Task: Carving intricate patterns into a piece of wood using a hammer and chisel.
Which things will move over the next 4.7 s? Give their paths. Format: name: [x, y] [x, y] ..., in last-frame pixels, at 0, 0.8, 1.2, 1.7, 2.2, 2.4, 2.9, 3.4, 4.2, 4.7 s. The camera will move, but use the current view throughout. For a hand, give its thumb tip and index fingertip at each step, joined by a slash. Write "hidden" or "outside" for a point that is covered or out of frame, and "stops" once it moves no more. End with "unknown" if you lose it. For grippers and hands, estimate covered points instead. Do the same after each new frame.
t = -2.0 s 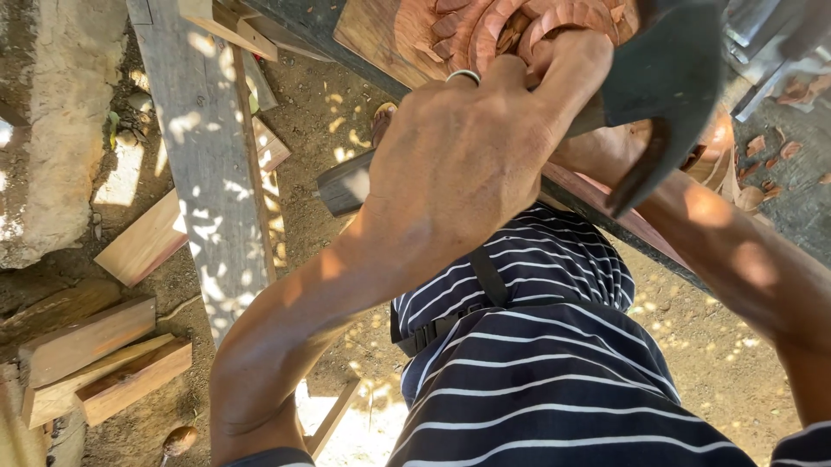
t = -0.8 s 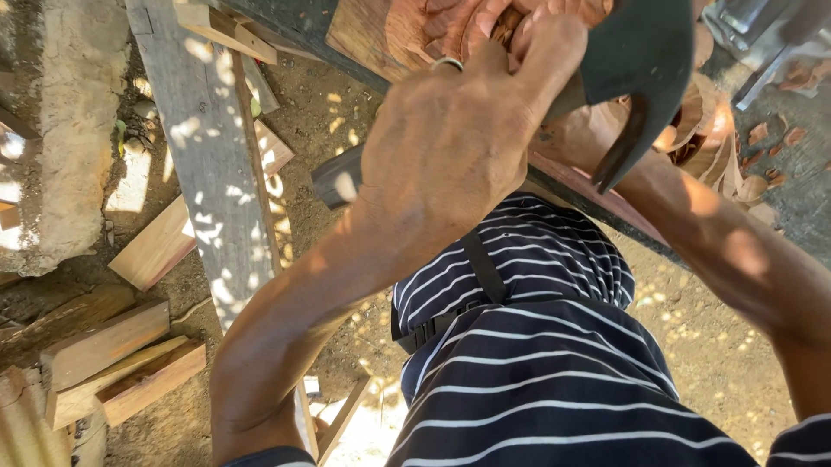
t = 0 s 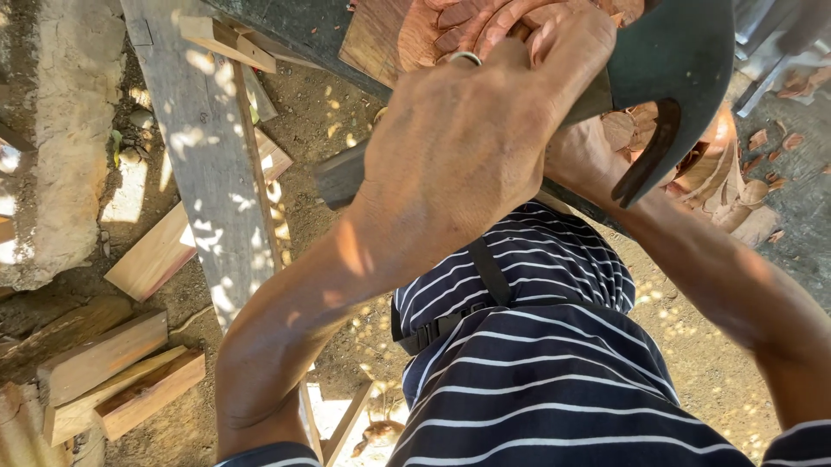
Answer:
claw hammer: [582, 93] [314, 8] [343, 28] [507, 36] [553, 62] [564, 61] [570, 71] [545, 8] [521, 46] outside
dark-handled narrow chisel: hidden outside outside hidden hidden hidden hidden hidden hidden [689, 85]
left hand: [541, 82]/[587, 27] [325, 51]/[307, 11] [364, 64]/outside [532, 75]/outside [524, 74]/outside [541, 63]/outside [552, 43]/[574, 1] [513, 46]/outside [470, 27]/outside outside
right hand: [495, 124]/[510, 90] [584, 122]/[576, 115] [486, 83]/[484, 85] [484, 86]/[478, 78] [494, 108]/[483, 120] [538, 137]/[542, 165] [511, 103]/[508, 82] [518, 77]/[511, 64] [485, 114]/[508, 81] [559, 197]/[557, 190]

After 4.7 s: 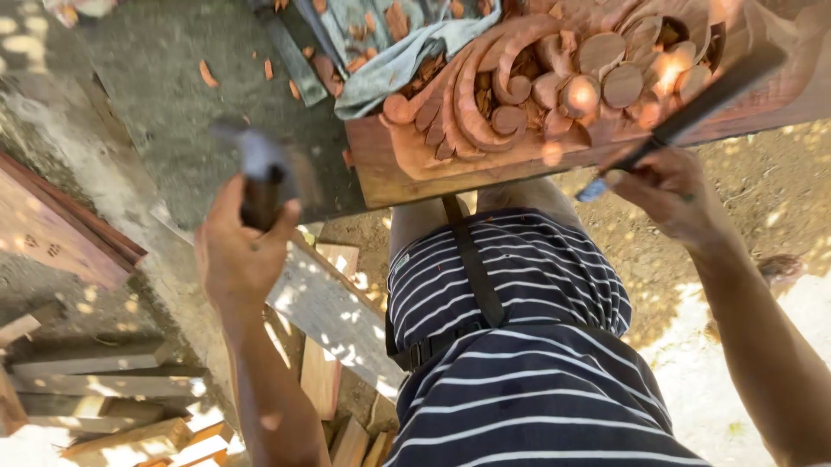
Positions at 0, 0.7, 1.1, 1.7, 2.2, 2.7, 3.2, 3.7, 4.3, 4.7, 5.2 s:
claw hammer: [264, 184] [224, 193] stops
dark-handled narrow chisel: [686, 119] outside outside outside outside outside outside outside hidden hidden hidden
wide flat chisel with brown wooden handle: [277, 36] [277, 36] [277, 36] [277, 36] [277, 36] [277, 36] [277, 36] [286, 29] [472, 125] [561, 77] [535, 263]
left hand: [293, 206]/[263, 180] [529, 188]/[504, 158] [535, 187]/[509, 156] [516, 190]/[495, 167] [478, 213]/[469, 171] [454, 219]/[447, 177] [439, 219]/[435, 179] [450, 218]/[444, 177] [480, 199]/[452, 167] [460, 199]/[437, 174] [592, 320]/[566, 262]
right hand: [613, 181]/[606, 175] [701, 99]/[696, 112] [718, 54]/[709, 53] outside [343, 9]/outside outside [260, 17]/outside [254, 3]/outside [492, 114]/[453, 119] [582, 64]/[542, 83] [532, 266]/[528, 256]

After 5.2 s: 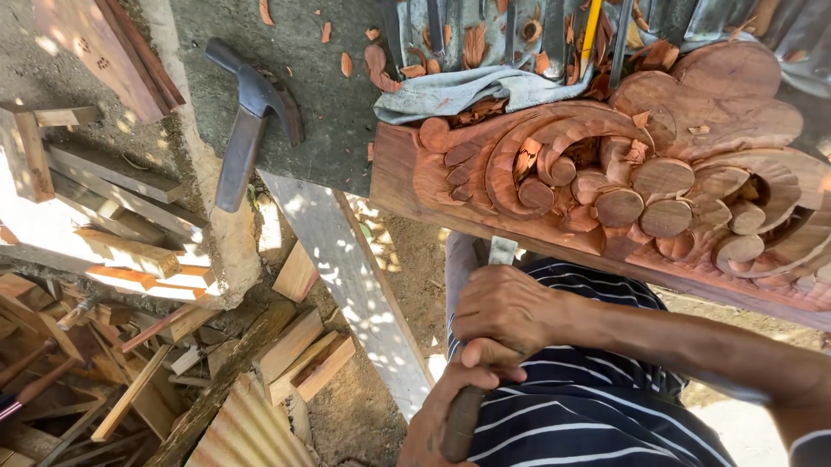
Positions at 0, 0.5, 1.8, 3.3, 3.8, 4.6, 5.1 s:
wide flat chisel with brown wooden handle: [480, 348] [474, 329] [492, 328] [535, 358] [621, 336] [579, 337] [570, 336]
left hand: [471, 458]/[497, 374] [480, 404]/[489, 353] [519, 408]/[508, 360] [565, 427]/[548, 383] [540, 265]/[520, 229] stops
right hand: [468, 361]/[481, 335] [471, 332]/[484, 305] [473, 338]/[492, 318] [521, 376]/[536, 355] [607, 311]/[623, 328] [555, 322]/[585, 331] [547, 322]/[574, 326]

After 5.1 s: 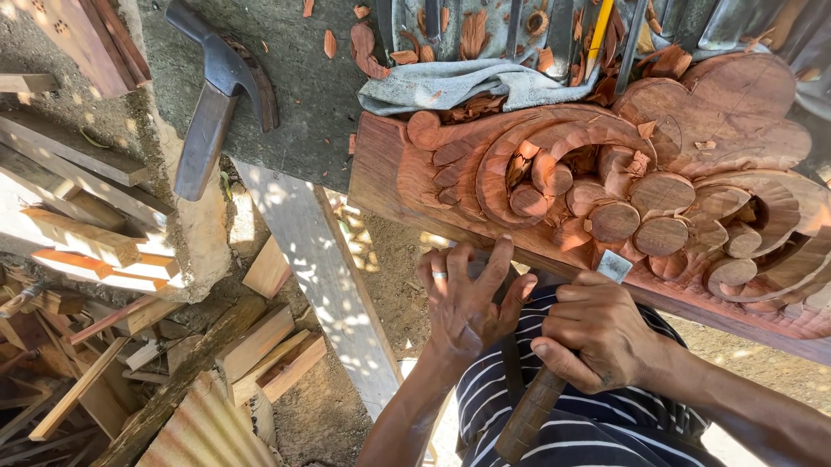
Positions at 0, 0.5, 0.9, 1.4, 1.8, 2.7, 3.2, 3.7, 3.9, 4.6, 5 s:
wide flat chisel with brown wooden handle: [561, 359] [560, 355] [555, 356] [482, 350] [481, 351] [472, 344] [471, 344] [486, 355] [560, 385] [573, 370] [554, 369]
left hand: [538, 280]/[506, 243] [530, 275]/[487, 232] [540, 297]/[523, 258] [498, 397]/[504, 372] [493, 405]/[499, 378] [478, 444]/[489, 385] [473, 438]/[485, 380] [479, 452]/[497, 409] [484, 442]/[518, 372] [523, 275]/[500, 235] [517, 273]/[490, 227]
right hand: [538, 344]/[565, 349] [536, 338]/[565, 346] [531, 342]/[562, 347] [466, 332]/[487, 333] [462, 330]/[485, 335] [459, 339]/[479, 331] [461, 334]/[480, 327] [478, 358]/[500, 349] [553, 379]/[567, 375] [561, 348]/[582, 362] [539, 349]/[561, 355]

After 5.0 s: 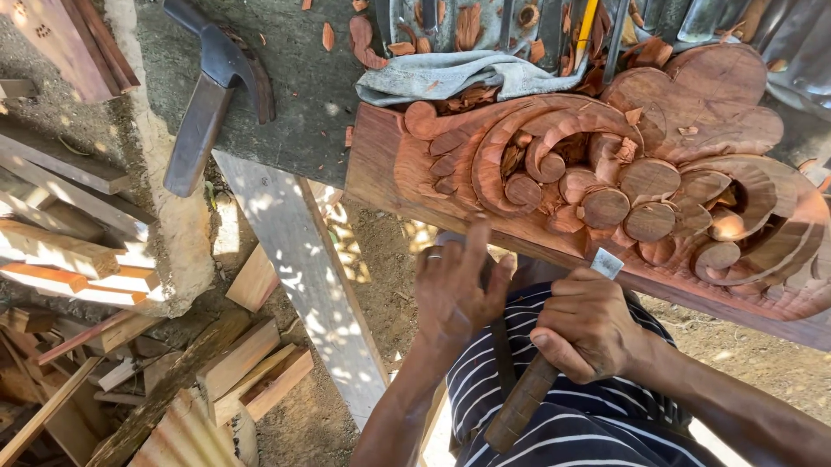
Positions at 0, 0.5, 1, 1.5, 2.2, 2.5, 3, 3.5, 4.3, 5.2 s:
wide flat chisel with brown wooden handle: [551, 353] [515, 355] [463, 339] [458, 332] [457, 329] [456, 324] [601, 353] [581, 369] [564, 355] [529, 345]
left hand: [511, 261]/[483, 217] [460, 364]/[488, 318] [466, 429]/[484, 365] [453, 420]/[473, 361] [451, 418]/[472, 362] [451, 408]/[465, 349] [504, 296]/[488, 252] [556, 279]/[544, 234] [510, 264]/[481, 221] [482, 248]/[458, 215]
right hand: [536, 332]/[556, 340] [496, 332]/[526, 337] [448, 320]/[469, 322] [443, 320]/[465, 316] [443, 318]/[466, 314] [439, 318]/[465, 310] [586, 333]/[598, 342] [573, 345]/[586, 358] [554, 327]/[571, 343] [509, 338]/[531, 336]

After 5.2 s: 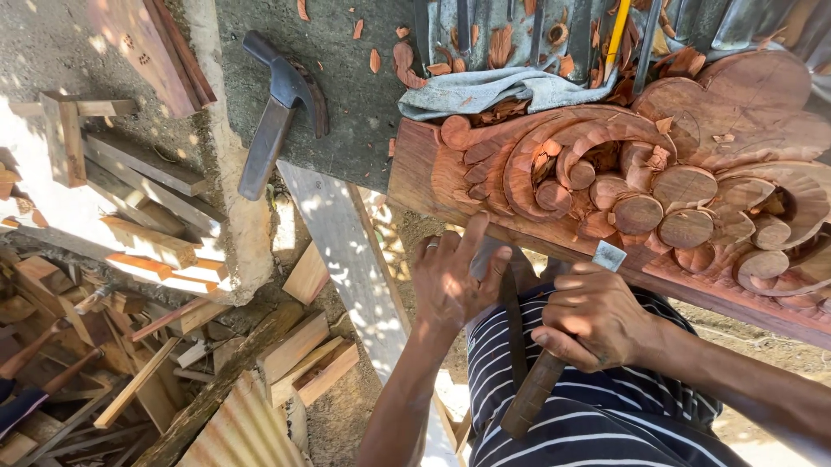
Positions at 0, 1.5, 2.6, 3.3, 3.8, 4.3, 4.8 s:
wide flat chisel with brown wooden handle: [560, 342] [467, 315] [515, 377] [543, 343] [481, 315] stops
left hand: [515, 250]/[493, 218] [446, 382]/[472, 348] [446, 419]/[488, 375] [514, 257]/[502, 221] [490, 378]/[502, 342] [487, 358]/[504, 355] [480, 384]/[498, 353]
right hand: [539, 335]/[562, 334] [447, 305]/[482, 308] [526, 366]/[535, 361] [532, 324]/[551, 336] [470, 314]/[494, 311] [473, 302]/[496, 308] [469, 323]/[488, 308]

